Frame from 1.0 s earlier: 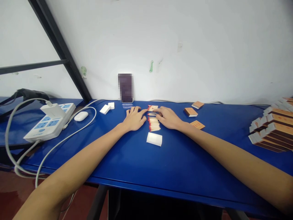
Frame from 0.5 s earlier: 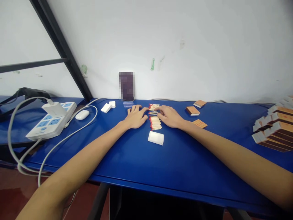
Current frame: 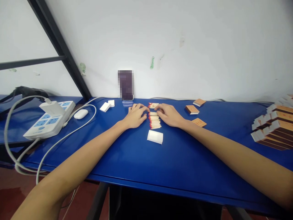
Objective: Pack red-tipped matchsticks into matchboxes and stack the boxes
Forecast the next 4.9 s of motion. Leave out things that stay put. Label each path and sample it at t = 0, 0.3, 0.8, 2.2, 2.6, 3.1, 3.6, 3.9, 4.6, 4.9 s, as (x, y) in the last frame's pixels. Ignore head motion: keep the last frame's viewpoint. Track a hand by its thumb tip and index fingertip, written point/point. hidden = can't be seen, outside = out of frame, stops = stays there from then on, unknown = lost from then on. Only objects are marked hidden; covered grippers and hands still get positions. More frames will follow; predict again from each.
left hand: (146, 114)/(149, 112) (147, 114)/(150, 113) (152, 117)/(152, 116) (153, 121)/(155, 119) (153, 121)/(153, 120) (153, 122)/(154, 120) (154, 121)/(155, 119) (152, 121)/(152, 122) (150, 121)/(154, 121) (151, 121)/(155, 121)
right hand: (158, 111)/(154, 112) (154, 117)/(154, 116) (156, 129)/(153, 117) (153, 121)/(157, 123) (154, 121)/(158, 123) (158, 121)/(155, 120) (157, 121)/(156, 120) (157, 121)/(157, 120) (159, 121)/(157, 119) (161, 121)/(157, 120)

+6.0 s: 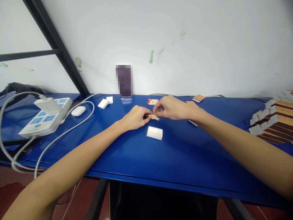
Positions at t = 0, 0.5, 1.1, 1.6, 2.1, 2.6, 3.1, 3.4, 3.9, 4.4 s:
bunch of red-tipped matchsticks: (153, 117) (151, 116) (152, 116) (153, 118) (155, 119) (155, 127) (156, 130) (157, 132) stops
left hand: (150, 117)/(153, 118) (151, 117)/(152, 117) (152, 117)/(153, 117) (152, 119)/(153, 120) (153, 121)/(155, 121) (153, 131)/(154, 130) (154, 135)/(155, 133) (153, 136)/(158, 133) (154, 131)/(154, 127) (151, 137)/(152, 132)
right hand: (156, 115)/(155, 117) (152, 116)/(150, 116) (152, 119)/(154, 119) (154, 118)/(158, 122) (153, 120)/(161, 126) (156, 130)/(168, 134) (157, 133)/(161, 136) (160, 134)/(159, 133) stops

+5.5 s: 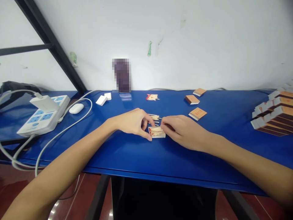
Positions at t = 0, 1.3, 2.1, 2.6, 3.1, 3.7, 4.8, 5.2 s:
left hand: (153, 142)/(154, 131) (158, 136)/(150, 129) (155, 134)/(151, 133) (156, 134)/(150, 133) (154, 132)/(154, 128) (154, 141)/(151, 130) stops
right hand: (163, 125)/(171, 132) (160, 132)/(163, 133) (160, 138)/(162, 135) (161, 134)/(162, 131) (160, 130)/(162, 130) (159, 136)/(160, 134) (158, 138)/(158, 133) (159, 137)/(153, 133)

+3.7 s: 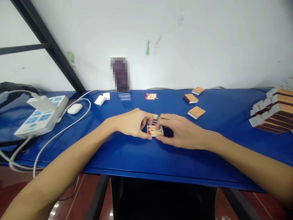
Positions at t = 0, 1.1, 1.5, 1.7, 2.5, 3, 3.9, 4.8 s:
left hand: (153, 140)/(150, 129) (152, 140)/(150, 129) (153, 141)/(149, 130) (149, 123)/(147, 117) (151, 118)/(151, 118) (156, 127)/(150, 128) (153, 132)/(151, 130) (150, 118)/(150, 119)
right hand: (158, 136)/(159, 133) (157, 137)/(157, 132) (158, 136)/(152, 132) (160, 120)/(154, 116) (152, 117)/(153, 120) (155, 124)/(158, 128) (159, 126)/(154, 128) (155, 118)/(153, 117)

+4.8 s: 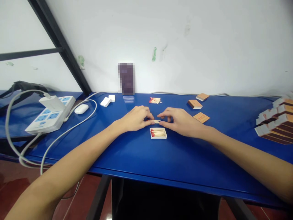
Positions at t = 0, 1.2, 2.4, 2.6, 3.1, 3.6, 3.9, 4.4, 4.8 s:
bunch of red-tipped matchsticks: (158, 133) (158, 133) (158, 133) (158, 133) (162, 129) stops
white matchbox tray: (158, 133) (158, 133) (158, 133) (158, 134) (162, 130) stops
left hand: (154, 122)/(154, 122) (160, 132)/(155, 133) (157, 137)/(155, 129) (158, 145)/(156, 131) (159, 135)/(159, 128) stops
right hand: (159, 122)/(157, 121) (162, 130)/(163, 133) (165, 129)/(161, 129) (165, 129)/(162, 130) (166, 126)/(165, 129) (164, 129)/(164, 127) (166, 127)/(165, 128) (166, 126)/(164, 126) (164, 128)/(164, 127)

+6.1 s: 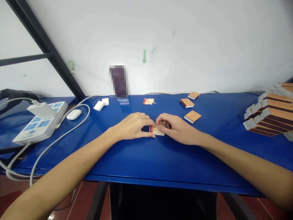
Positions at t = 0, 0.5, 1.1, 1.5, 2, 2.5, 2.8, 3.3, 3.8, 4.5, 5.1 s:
bunch of red-tipped matchsticks: (157, 130) (156, 130) (157, 130) (157, 130) (157, 130) (157, 130) (157, 129) (154, 123) (154, 123) hidden hidden
white matchbox tray: (157, 130) (156, 130) (157, 131) (157, 130) (157, 130) (157, 130) (157, 130) (154, 124) (154, 124) (151, 128) hidden
orange matchbox sleeve: (192, 117) (192, 117) (192, 117) (192, 117) (192, 117) (192, 117) (192, 117) (192, 117) (167, 126) (159, 128) (160, 129)
left hand: (156, 138)/(152, 129) (157, 138)/(153, 129) (157, 139)/(153, 130) (156, 139)/(152, 129) (156, 139)/(154, 127) (156, 139)/(154, 129) (156, 139)/(154, 130) (153, 130)/(153, 117) (153, 130)/(151, 122) (157, 139)/(154, 123) (158, 139)/(155, 125)
right hand: (158, 128)/(159, 128) (156, 129)/(158, 128) (158, 128)/(158, 127) (159, 126)/(158, 127) (159, 126)/(158, 126) (159, 127)/(158, 126) (157, 130)/(156, 128) (197, 120)/(183, 114) (166, 130)/(162, 125) (158, 135)/(153, 126) (159, 135)/(154, 128)

